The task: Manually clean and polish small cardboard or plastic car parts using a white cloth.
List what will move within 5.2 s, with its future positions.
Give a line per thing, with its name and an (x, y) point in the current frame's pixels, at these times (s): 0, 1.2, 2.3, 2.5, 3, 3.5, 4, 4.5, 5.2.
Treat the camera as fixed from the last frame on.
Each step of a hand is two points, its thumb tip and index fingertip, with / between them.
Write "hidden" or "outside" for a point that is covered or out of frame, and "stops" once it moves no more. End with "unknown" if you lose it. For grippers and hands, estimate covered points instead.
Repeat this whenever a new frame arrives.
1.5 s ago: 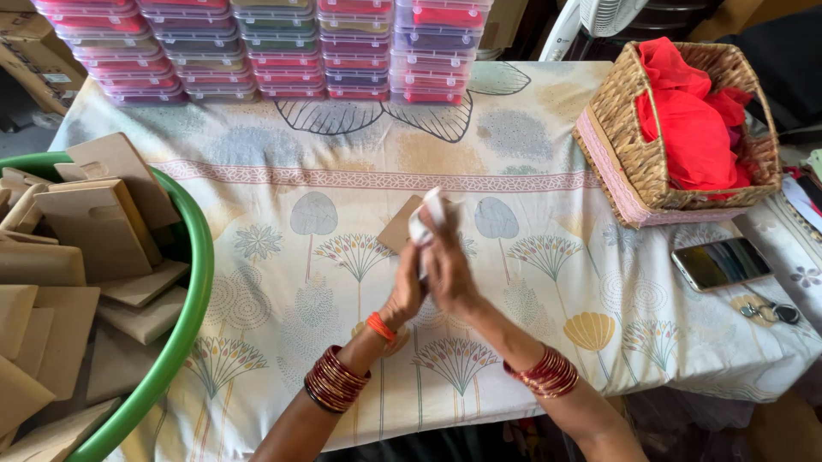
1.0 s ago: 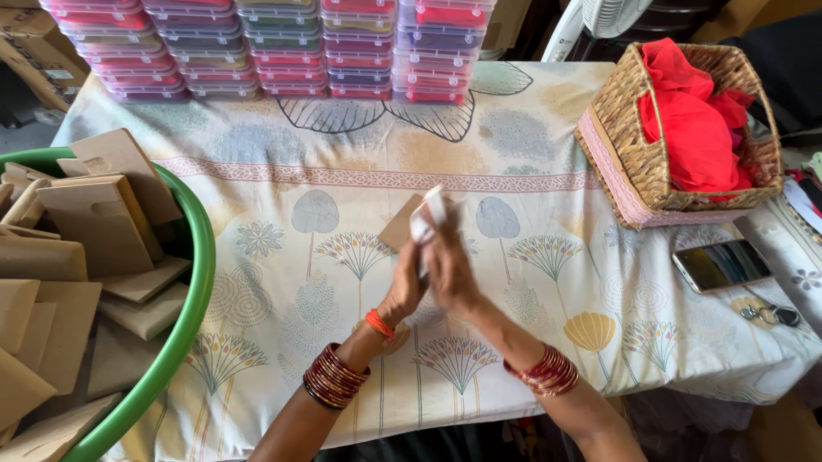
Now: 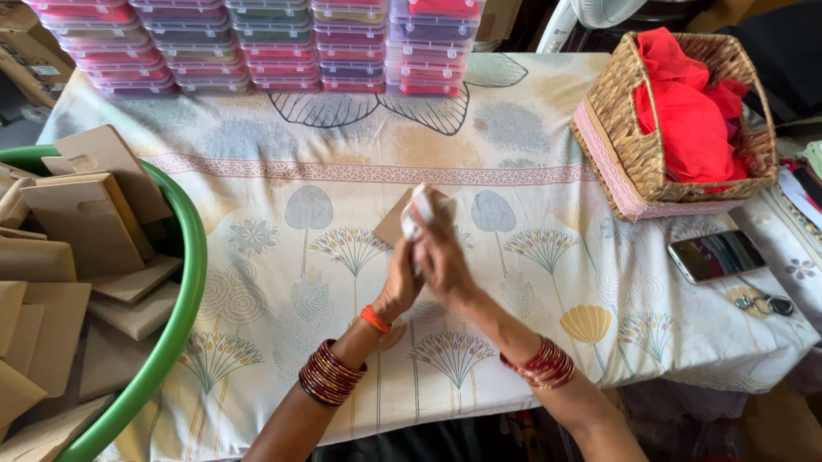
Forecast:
white cloth: (423, 212) (472, 189) (466, 194) (408, 234) (415, 232) (411, 234) (411, 233) (408, 229) (459, 190)
flat brown rectangular part: (417, 246) (439, 243) (440, 244) (427, 218) (431, 220) (420, 216) (421, 215) (421, 213) (433, 242)
left hand: (409, 234)/(435, 231) (424, 233)/(446, 223) (424, 234)/(446, 231) (400, 229)/(422, 219) (408, 234)/(431, 227) (395, 228)/(419, 217) (397, 231)/(420, 221) (399, 227)/(419, 216) (418, 235)/(440, 230)
right hand: (421, 238)/(413, 206) (464, 209)/(471, 174) (460, 215)/(465, 185) (401, 263)/(391, 233) (406, 263)/(399, 230) (402, 264)/(394, 226) (401, 267)/(393, 231) (398, 262)/(392, 223) (454, 212)/(455, 181)

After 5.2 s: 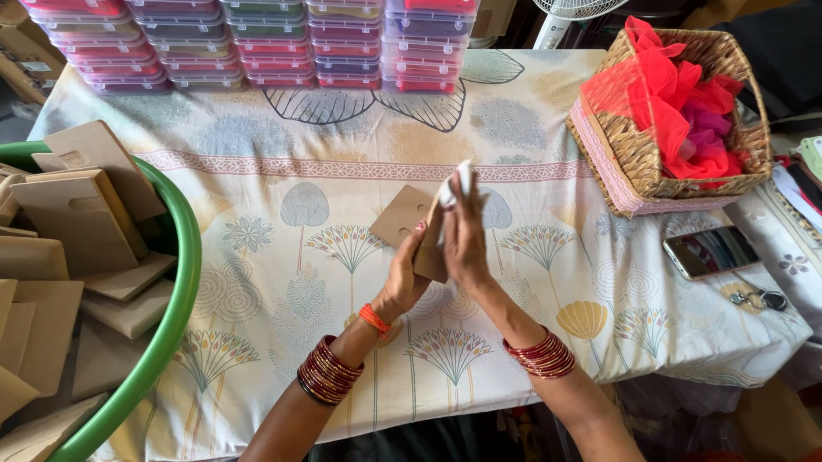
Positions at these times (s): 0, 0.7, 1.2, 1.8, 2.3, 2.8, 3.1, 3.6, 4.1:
white cloth: (457, 186) (431, 206) (438, 197) (432, 209) (436, 217) (440, 227) (454, 237) (433, 235) (427, 227)
flat brown rectangular part: (432, 239) (419, 242) (418, 229) (413, 227) (412, 223) (411, 217) (436, 230) (416, 213) (404, 209)
left hand: (416, 232)/(439, 227) (411, 228)/(435, 222) (403, 221)/(427, 209) (405, 222)/(395, 188) (401, 221)/(386, 192) (398, 216)/(379, 186) (422, 229)/(408, 193) (409, 223)/(386, 188) (402, 218)/(376, 185)
right hand: (453, 208)/(453, 178) (431, 232)/(425, 199) (438, 225)/(434, 190) (431, 228)/(430, 196) (443, 232)/(443, 206) (440, 225)/(440, 206) (460, 216)/(451, 201) (425, 229)/(435, 204) (414, 238)/(425, 207)

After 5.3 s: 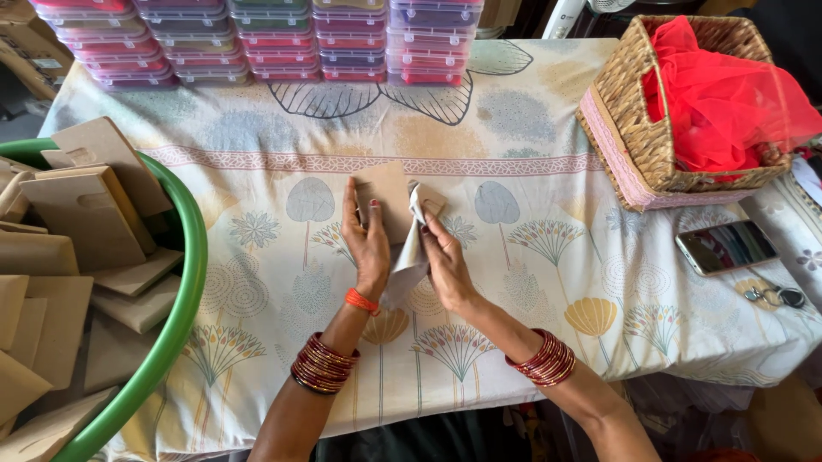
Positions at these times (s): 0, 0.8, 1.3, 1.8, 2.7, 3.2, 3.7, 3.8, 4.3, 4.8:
white cloth: (411, 246) (445, 190) (441, 205) (435, 236) (404, 191) (415, 213) (408, 199) (388, 209) (419, 210) (439, 216)
flat brown rectangular part: (384, 200) (423, 218) (428, 220) (428, 239) (392, 210) (406, 203) (414, 226) (400, 199) (370, 206) (369, 203)
left hand: (375, 204)/(348, 178) (419, 219)/(396, 186) (417, 225)/(410, 201) (421, 229)/(436, 227) (384, 213)/(383, 179) (402, 223)/(432, 223) (407, 218)/(429, 221) (393, 215)/(409, 201) (361, 196)/(356, 182) (362, 198)/(359, 183)
right hand: (422, 234)/(418, 207) (460, 196)/(457, 173) (433, 217)/(436, 189) (442, 222)/(427, 204) (413, 240)/(410, 206) (402, 243)/(392, 229) (419, 233)/(416, 206) (406, 237)/(401, 204) (428, 221)/(429, 197) (470, 207)/(448, 190)

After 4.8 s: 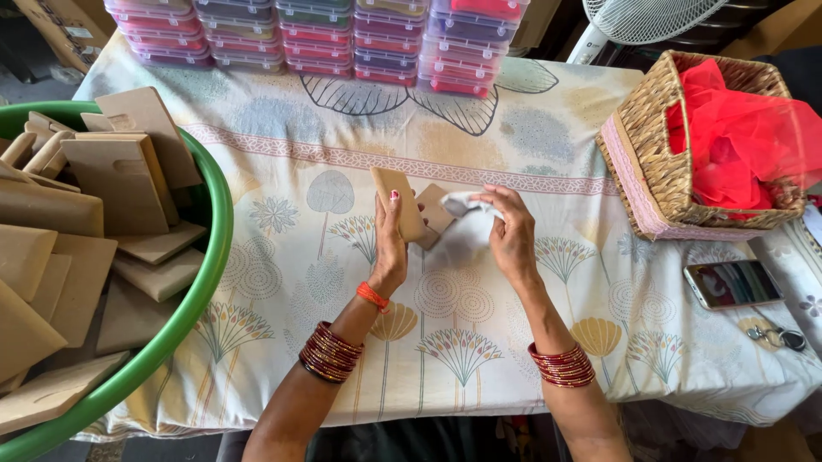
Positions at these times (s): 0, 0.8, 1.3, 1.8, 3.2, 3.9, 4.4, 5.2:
white cloth: (466, 223) (440, 199) (436, 201) (453, 216) (426, 225) (464, 211) (465, 205) (460, 191)
flat brown rectangular part: (399, 203) (423, 212) (429, 208) (439, 220) (444, 217) (449, 250) (451, 250) (445, 235)
left hand: (395, 196)/(391, 182) (414, 207)/(420, 175) (418, 219)/(449, 213) (433, 226)/(460, 231) (434, 228)/(463, 234) (426, 221)/(472, 232) (427, 219)/(470, 228) (425, 213)/(463, 213)
right hand: (498, 218)/(478, 198) (445, 227)/(453, 190) (430, 239)/(420, 219) (452, 231)/(450, 217) (429, 244)/(423, 227) (470, 215)/(463, 207) (477, 208)/(469, 198) (460, 217)/(458, 184)

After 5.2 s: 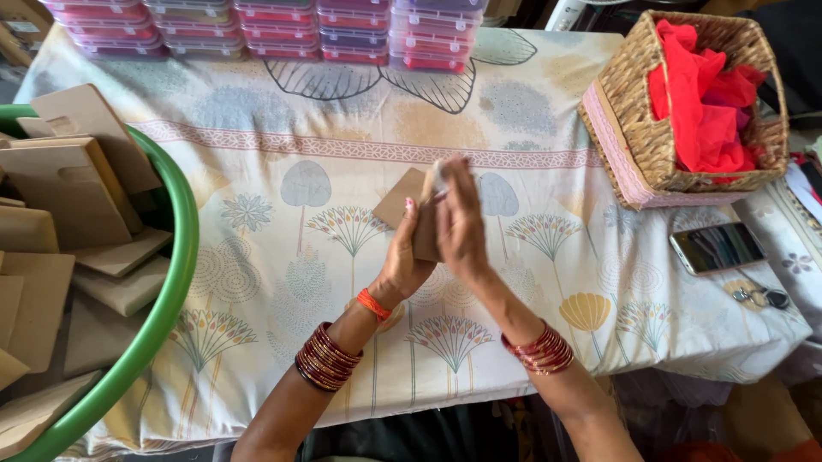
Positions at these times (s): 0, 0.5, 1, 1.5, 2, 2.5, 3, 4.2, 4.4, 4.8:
white cloth: (441, 177) (437, 181) (442, 184) (438, 183) (450, 191) (454, 174) (456, 171) (388, 202) (425, 194) (384, 203)
flat brown rectangular part: (428, 223) (429, 225) (433, 228) (432, 228) (432, 224) (433, 221) (434, 224) (415, 195) (418, 232) (418, 190)
left hand: (406, 201)/(446, 199) (410, 207)/(440, 203) (420, 208)/(449, 209) (418, 210)/(443, 211) (418, 209)/(449, 211) (416, 210)/(443, 211) (421, 211)/(447, 207) (369, 199)/(415, 195) (392, 201)/(432, 199) (366, 197)/(419, 193)
right hand: (442, 204)/(438, 170) (442, 203)/(444, 167) (446, 201)/(443, 170) (440, 202)/(441, 169) (448, 203)/(443, 178) (458, 194)/(460, 159) (452, 201)/(446, 169) (416, 235)/(402, 204) (430, 210)/(420, 185) (407, 243)/(383, 217)

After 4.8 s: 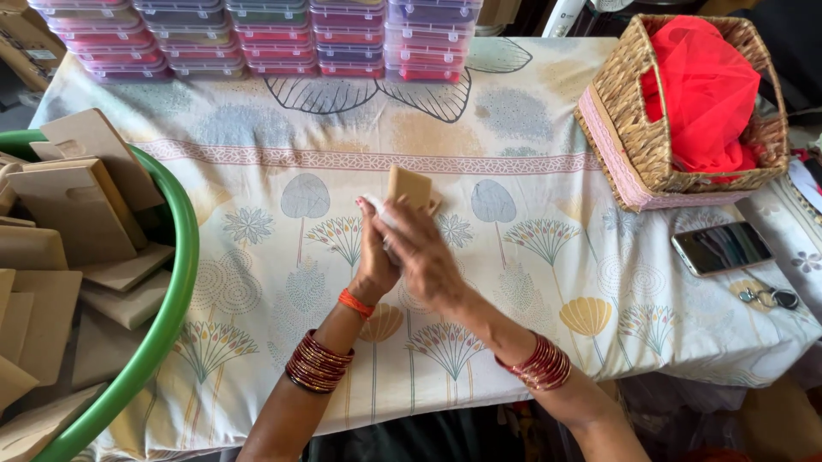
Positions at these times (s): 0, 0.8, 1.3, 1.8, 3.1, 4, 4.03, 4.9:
white cloth: (376, 209) (434, 189) (438, 198) (447, 186) (423, 216) (402, 246) (401, 246) (424, 217)
flat brown rectangular part: (410, 195) (417, 217) (417, 216) (425, 219) (406, 211) (390, 204) (388, 204) (417, 242)
left hand: (358, 204)/(412, 198) (410, 213)/(428, 211) (413, 212)/(415, 200) (419, 214)/(404, 185) (399, 206)/(388, 186) (375, 202)/(385, 188) (375, 203)/(389, 192) (408, 216)/(438, 215)
right hand: (401, 248)/(375, 223) (448, 213)/(443, 180) (453, 207)/(450, 176) (463, 209)/(467, 175) (431, 223)/(428, 192) (415, 249)/(412, 216) (414, 249)/(411, 216) (431, 220)/(435, 206)

